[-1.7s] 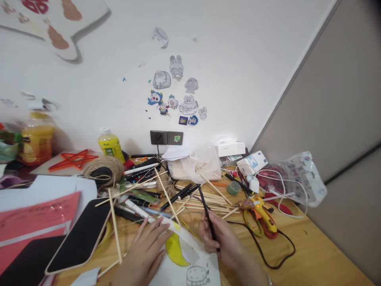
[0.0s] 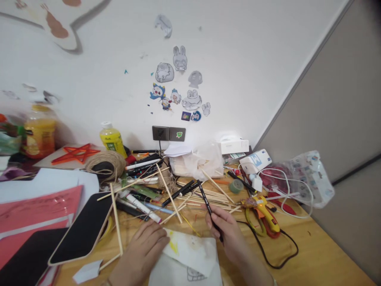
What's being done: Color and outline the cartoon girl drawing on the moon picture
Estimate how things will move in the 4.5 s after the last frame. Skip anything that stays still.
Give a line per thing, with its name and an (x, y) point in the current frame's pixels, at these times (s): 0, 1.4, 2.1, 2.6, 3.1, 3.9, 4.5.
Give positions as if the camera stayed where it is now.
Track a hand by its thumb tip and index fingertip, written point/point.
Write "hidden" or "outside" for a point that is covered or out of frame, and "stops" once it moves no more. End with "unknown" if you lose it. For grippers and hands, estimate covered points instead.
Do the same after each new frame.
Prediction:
black marker pen: (210, 211) (214, 207) (209, 208) (202, 207) (180, 237) (173, 257) (174, 256)
paper with yellow moon drawing: (186, 259) (187, 258) (188, 258) (188, 258) (176, 269) stops
left hand: (161, 247)/(171, 240) (159, 255)/(168, 249) (158, 255)/(170, 247) (159, 254)/(169, 247) (154, 257)/(159, 224) (158, 246)/(156, 254) (159, 247)/(159, 253)
right hand: (210, 214)/(202, 209) (214, 209)/(206, 205) (211, 207)/(212, 213) (207, 211)/(209, 220) (193, 238)/(193, 245) (185, 265)/(183, 272) (187, 261)/(189, 269)

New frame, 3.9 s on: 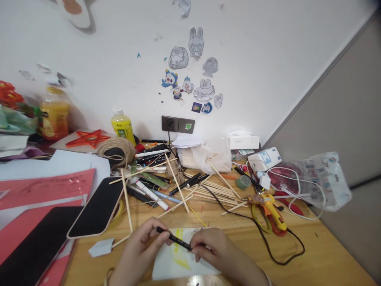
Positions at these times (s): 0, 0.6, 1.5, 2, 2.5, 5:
black marker pen: (180, 242) (181, 242) (182, 233) (183, 238) (183, 237) (177, 232)
left hand: (168, 231)/(165, 238) (168, 232)/(167, 237) (162, 228)/(160, 228) (164, 235)/(167, 237) (164, 238)/(165, 239) unknown
right hand: (192, 250)/(189, 257) (193, 247)/(195, 255) (211, 216)/(207, 210) (192, 239)/(195, 260) (192, 240)/(190, 254) (195, 229)/(189, 234)

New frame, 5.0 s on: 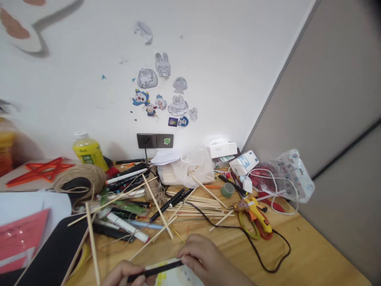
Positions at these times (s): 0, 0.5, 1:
black marker pen: (158, 270) (161, 272) (160, 278)
right hand: (179, 261)/(174, 268) (182, 264)/(185, 274) (183, 275)/(185, 284)

